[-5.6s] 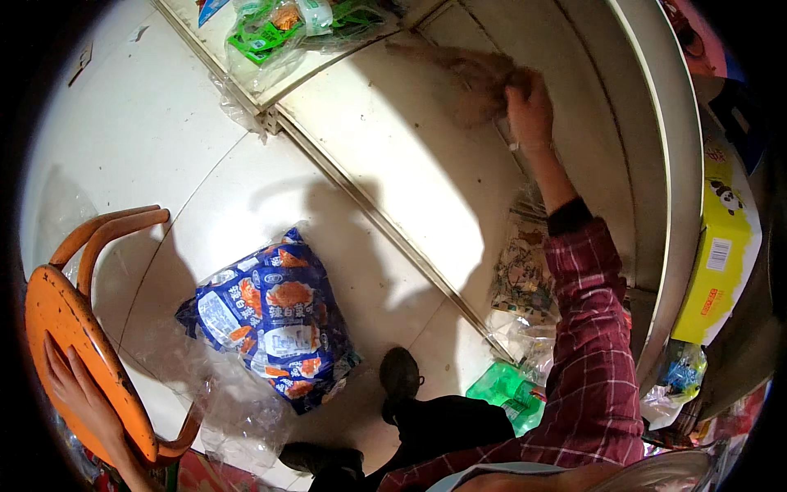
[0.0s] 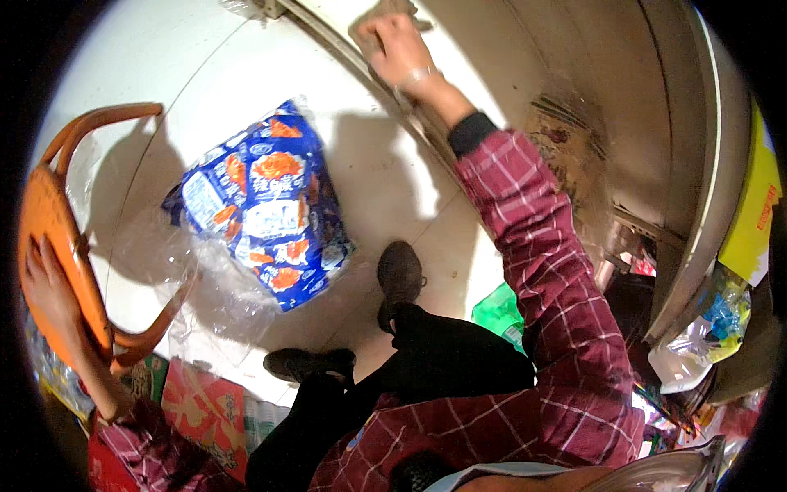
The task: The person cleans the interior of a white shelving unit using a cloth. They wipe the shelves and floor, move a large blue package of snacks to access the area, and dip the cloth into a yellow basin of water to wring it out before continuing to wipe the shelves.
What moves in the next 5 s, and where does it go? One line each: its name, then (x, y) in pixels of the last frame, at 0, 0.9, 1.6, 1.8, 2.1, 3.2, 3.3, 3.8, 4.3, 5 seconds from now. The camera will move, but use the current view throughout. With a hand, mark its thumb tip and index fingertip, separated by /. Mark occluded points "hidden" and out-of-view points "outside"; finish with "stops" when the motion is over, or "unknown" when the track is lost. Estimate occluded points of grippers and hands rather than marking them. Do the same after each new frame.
brown cleaning cloth: (375, 25) (245, 14) (481, 164) (441, 108) (336, 19) (436, 57) (504, 105) (503, 29) (159, 61) (404, 70)
right hand: (387, 41)/(376, 20) (256, 30)/(250, 13) (497, 177)/(497, 149) (431, 139)/(427, 106) (346, 20)/outside (449, 73)/(452, 67) (508, 117)/(508, 108) (475, 36)/(496, 30) (186, 41)/(182, 27) (430, 89)/(409, 74)

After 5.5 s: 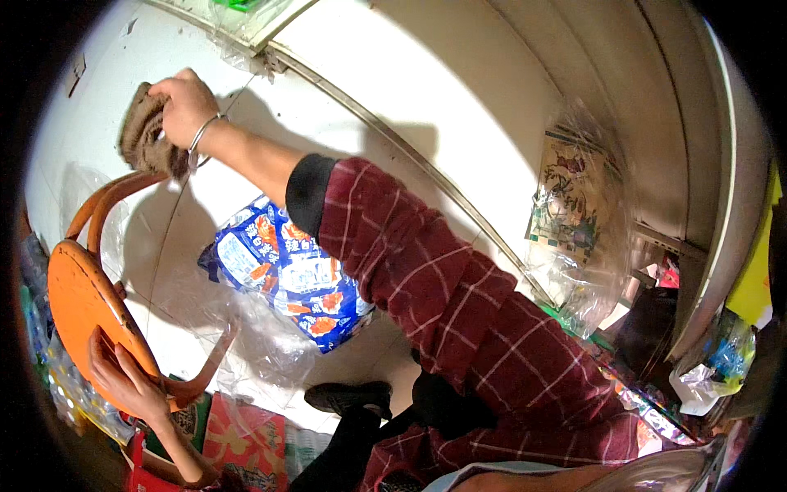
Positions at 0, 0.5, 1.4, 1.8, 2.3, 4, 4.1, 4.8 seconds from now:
brown cleaning cloth: (148, 133) (486, 45) (330, 20) (263, 75) (374, 1) (402, 105) (398, 100) (339, 50)
right hand: (179, 95)/(161, 89) (490, 31)/(501, 23) (323, 20)/(305, 10) (291, 50)/(268, 37) (385, 18)/(365, 1) (417, 110)/(388, 96) (416, 113)/(387, 100) (328, 47)/(294, 45)

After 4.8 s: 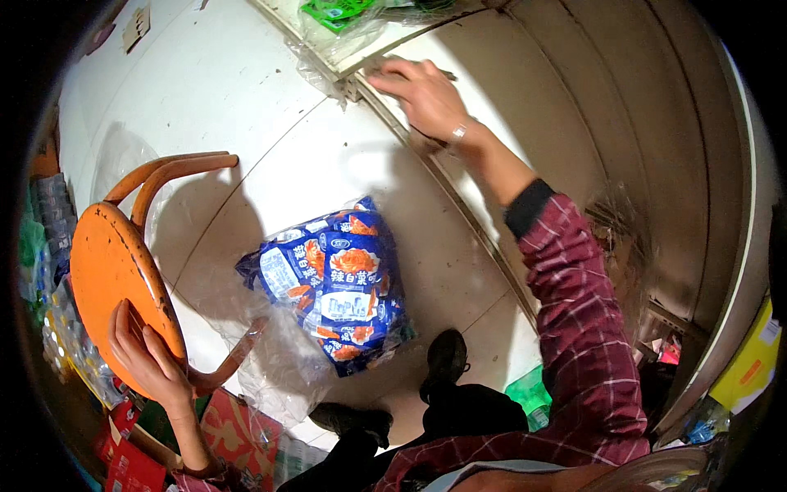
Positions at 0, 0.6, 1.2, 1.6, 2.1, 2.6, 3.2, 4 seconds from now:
brown cleaning cloth: (416, 98) (504, 65) (473, 55) (444, 76) (409, 94) (438, 48) (546, 65) (561, 99)
left hand: (143, 328)/(124, 303) (140, 337)/(120, 313) (136, 348)/(115, 323) (138, 330)/(121, 307) (136, 328)/(119, 303) (135, 339)/(115, 316) (139, 335)/(117, 311) (136, 342)/(114, 317)
right hand: (405, 92)/(374, 81) (508, 35)/(495, 16) (480, 21)/(479, 9) (431, 55)/(417, 37) (418, 89)/(392, 70) (445, 73)/(446, 47) (564, 85)/(561, 65) (579, 122)/(574, 99)

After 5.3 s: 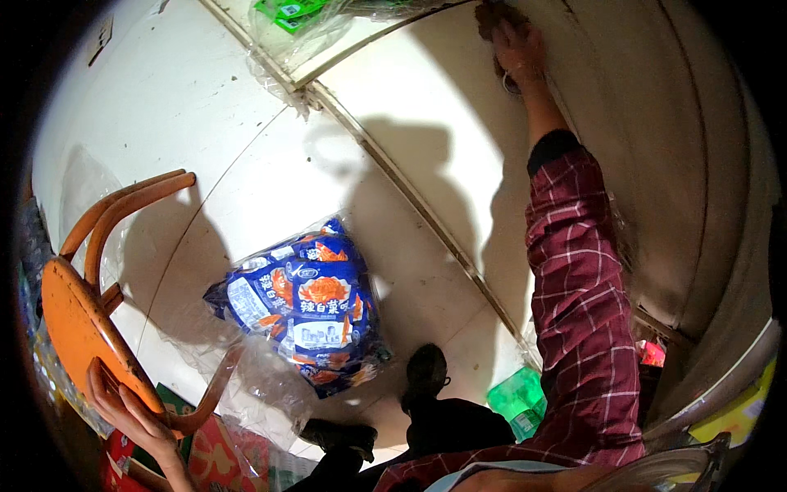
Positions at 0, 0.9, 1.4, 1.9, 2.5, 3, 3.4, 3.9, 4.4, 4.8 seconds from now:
brown cleaning cloth: (497, 27) (486, 9) (340, 62) (495, 249) (353, 124) (249, 420) (251, 401) (544, 461) (314, 399) (319, 375)
large blue snack package in clear plastic: (303, 309) (303, 309) (303, 309) (303, 309) (303, 309) (303, 309) (290, 316) (453, 220) (511, 181) (435, 163)
left hand: (117, 390)/(92, 363) (118, 387)/(94, 362) (115, 377)/(95, 354) (112, 364)/(92, 341) (103, 353)/(85, 334) (245, 437)/(229, 401) (251, 416)/(241, 394) (512, 485)/(534, 467) (319, 424)/(314, 392) (330, 397)/(309, 366)
right hand: (498, 29)/(508, 21) (490, 17)/(491, 6) (349, 87)/(323, 71) (498, 286)/(493, 269) (357, 111)/(350, 90) (341, 282)/(355, 237) (324, 339)/(320, 319) (509, 311)/(515, 267) (479, 249)/(497, 217) (404, 261)/(408, 232)

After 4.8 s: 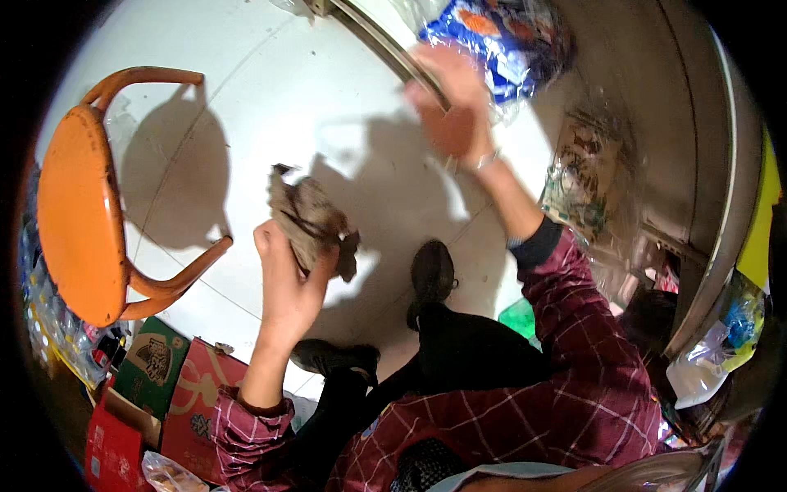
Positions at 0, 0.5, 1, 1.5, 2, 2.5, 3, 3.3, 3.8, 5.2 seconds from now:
brown cleaning cloth: (312, 224) (437, 241) (538, 296) (530, 276) (523, 292) (518, 269) (440, 194) (502, 278) (524, 290) (503, 247)
left hand: (324, 254)/(303, 211) (98, 188)/(96, 144) (143, 180)/(140, 146) (131, 186)/(128, 165) (129, 186)/(126, 168) (136, 192)/(130, 171) (134, 191)/(127, 173) (125, 199)/(117, 180) (134, 187)/(127, 169) (135, 193)/(126, 176)
right hand: (404, 97)/(406, 60) (458, 246)/(445, 228) (554, 292)/(557, 293) (525, 283)/(544, 281) (538, 294)/(542, 291) (537, 272)/(542, 279) (467, 207)/(469, 193) (515, 290)/(518, 285) (534, 291)/(545, 290) (509, 253)/(527, 244)

